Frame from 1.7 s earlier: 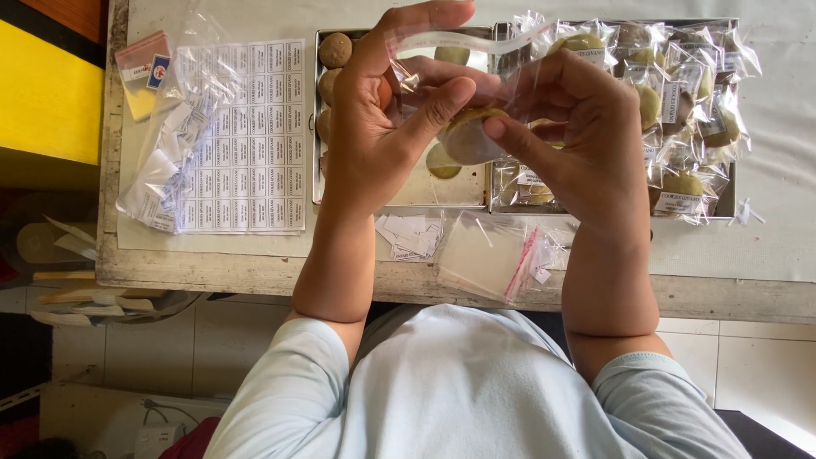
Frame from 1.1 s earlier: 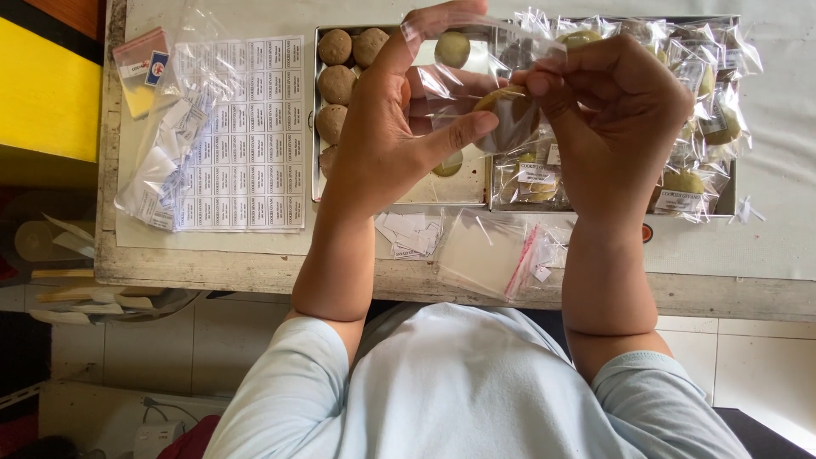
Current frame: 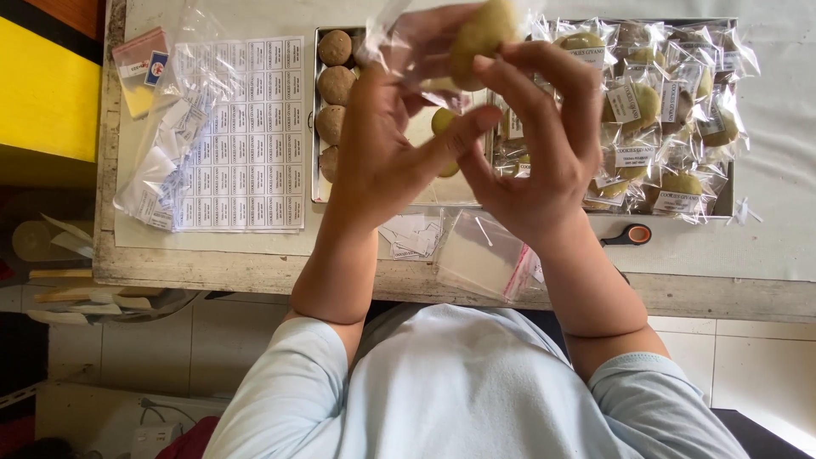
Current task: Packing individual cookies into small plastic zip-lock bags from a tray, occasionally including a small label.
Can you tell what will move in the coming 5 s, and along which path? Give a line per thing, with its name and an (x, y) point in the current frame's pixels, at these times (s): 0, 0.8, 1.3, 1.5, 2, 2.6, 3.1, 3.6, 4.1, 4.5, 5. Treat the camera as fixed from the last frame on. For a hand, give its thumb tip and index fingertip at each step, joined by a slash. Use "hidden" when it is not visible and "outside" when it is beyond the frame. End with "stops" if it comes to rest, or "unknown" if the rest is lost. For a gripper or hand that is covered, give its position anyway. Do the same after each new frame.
green cookie in a clear bag: (485, 43) (385, 48) (391, 50) (392, 51) (390, 49) (368, 45) (418, 88) (468, 172) (470, 180) (469, 176) (470, 160)
small white printed label: hidden hidden hidden hidden hidden (430, 187) (576, 143) (550, 115) (514, 158) (488, 170) (485, 172)
left hand: (496, 114)/(471, 26) (407, 70)/(368, 33) (410, 77)/(366, 35) (411, 76)/(370, 33) (411, 76)/(371, 41) (387, 66)/(343, 29) (439, 112)/(413, 30) (460, 196)/(508, 115) (466, 202)/(513, 123) (468, 197)/(515, 120) (474, 187)/(511, 101)
right hand: (478, 104)/(485, 65) (426, 227)/(409, 236) (437, 235)/(405, 222) (441, 238)/(406, 224) (431, 226)/(398, 214) (438, 171)/(447, 186) (596, 140)/(609, 148) (555, 105)/(580, 83) (532, 159)/(538, 143) (510, 177)/(513, 171) (564, 126)/(543, 146)

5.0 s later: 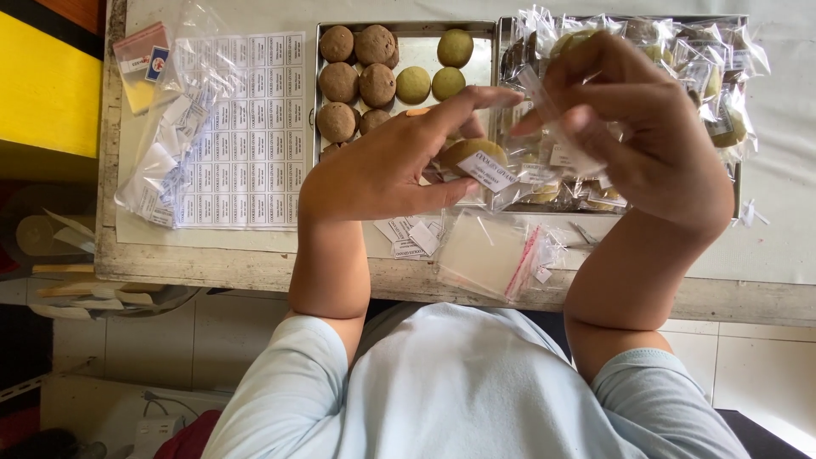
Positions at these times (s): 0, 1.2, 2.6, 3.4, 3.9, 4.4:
green cookie in a clear bag: (472, 158) (490, 142) (490, 83) (488, 92) (488, 113) (501, 157)
small white printed label: (487, 171) (505, 158) (512, 119) (508, 125) hidden hidden
left hand: (476, 185)/(514, 98) (494, 174)/(522, 71) (444, 56)/(451, 64) (433, 66)/(454, 60) (503, 136)/(480, 33) (506, 191)/(524, 77)
right hand: (568, 124)/(546, 145) (653, 136)/(529, 105) (544, 50)/(625, 32) (547, 76)/(661, 57) (718, 67)/(630, 57) (568, 142)/(555, 141)

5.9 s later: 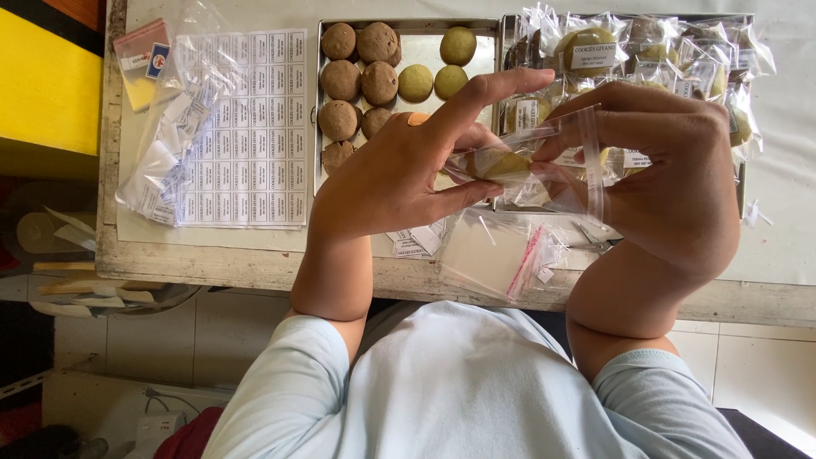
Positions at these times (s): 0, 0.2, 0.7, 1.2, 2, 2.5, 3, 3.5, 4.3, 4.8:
right hand: (528, 170)/(545, 162) (538, 149)/(547, 146) (535, 185)/(538, 161) (539, 162)/(547, 157) (525, 173)/(537, 154) (542, 161)/(556, 156) (540, 192)/(541, 162) (549, 144)/(537, 161) (530, 176)/(542, 156) (538, 175)/(532, 155)

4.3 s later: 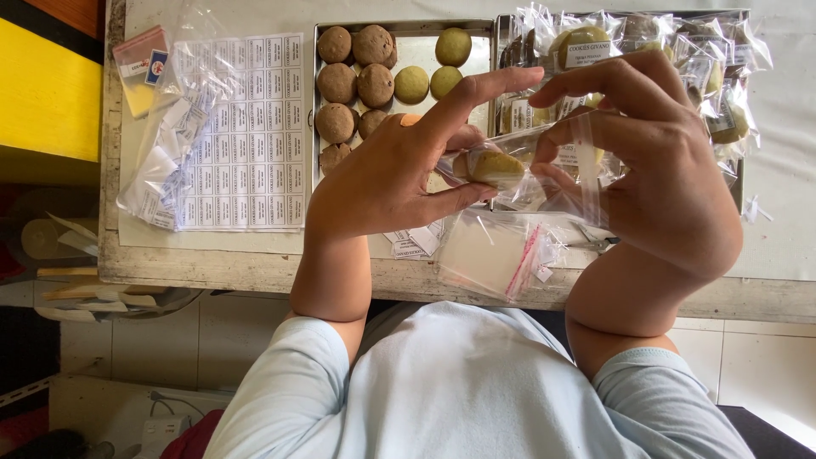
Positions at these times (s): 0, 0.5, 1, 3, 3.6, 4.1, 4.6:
green cookie in a clear bag: (493, 167) (495, 170) (495, 172) (515, 106) (511, 94) (504, 95) (511, 88)
small white printed label: hidden hidden hidden (538, 147) (531, 125) (509, 125) (512, 127)
left hand: (498, 190)/(522, 82) (500, 194)/(529, 90) (500, 193)/(528, 90) (524, 139)/(521, 78) (472, 70)/(510, 52) (463, 72)/(423, 57) (470, 74)/(473, 44)
right hand: (523, 175)/(535, 155) (532, 174)/(525, 154) (530, 175)/(539, 164) outside (569, 51)/(652, 62) (554, 75)/(588, 65) (567, 53)/(601, 42)

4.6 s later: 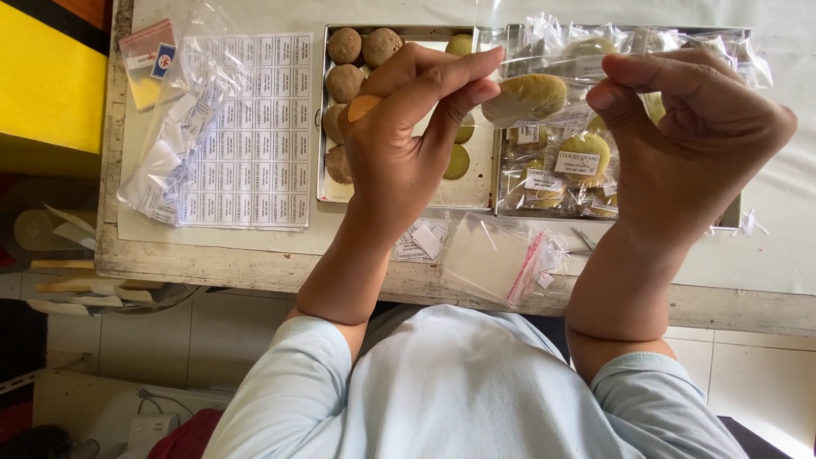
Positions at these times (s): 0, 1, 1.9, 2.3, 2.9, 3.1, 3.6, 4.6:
green cookie in a clear bag: (525, 98) (517, 112) (518, 101) (573, 114) (596, 101) (594, 100) (598, 105) (598, 105)
small white printed label: (526, 136) (532, 140) hidden hidden (613, 116) stops
small clear plastic bag: hidden hidden hidden hidden hidden hidden (494, 256) (485, 223)
left hand: (486, 82)/(493, 54) (478, 73)/(472, 96) (528, 139)/(480, 14) (525, 163)/(484, 27) (396, 200)/(391, 168) (392, 204)/(388, 183) (478, 256)/(466, 219) (455, 209)/(458, 211)
right hand: (579, 66)/(614, 57) (569, 69)/(587, 86) (516, 130)/(581, 48) (578, 153)/(596, 90) (602, 111)/(604, 79) (606, 107)/(602, 75) (561, 168)/(575, 123) (524, 221)/(534, 203)

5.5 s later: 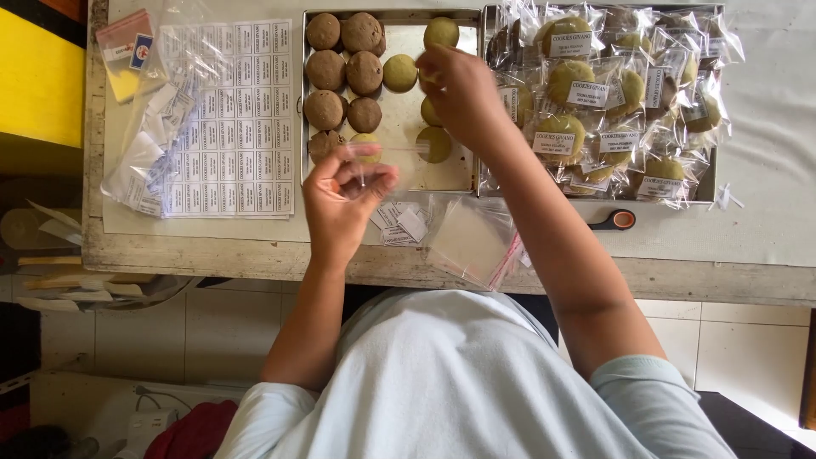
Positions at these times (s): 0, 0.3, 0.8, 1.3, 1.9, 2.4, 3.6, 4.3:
small clear plastic bag: (389, 159) (378, 176) (384, 156) (404, 158) (419, 160) (430, 175) (427, 168) (428, 174)
round green cookie: (399, 73) (399, 79) (412, 83) (465, 73) (467, 113) (438, 141) (438, 152) (430, 172)
left hand: (397, 178)/(378, 155) (387, 180)/(362, 151) (392, 173)/(343, 123) (403, 170)/(398, 143) (405, 165)/(399, 173) (414, 169)/(408, 174) (442, 185)/(395, 112) (437, 167)/(400, 106)
right hand: (430, 83)/(418, 68) (409, 89)/(402, 48) (413, 77)/(396, 79) (491, 39)/(455, 59) (440, 128)/(442, 102) (434, 149)/(438, 126) (443, 165)/(448, 154) (432, 163)/(438, 151)

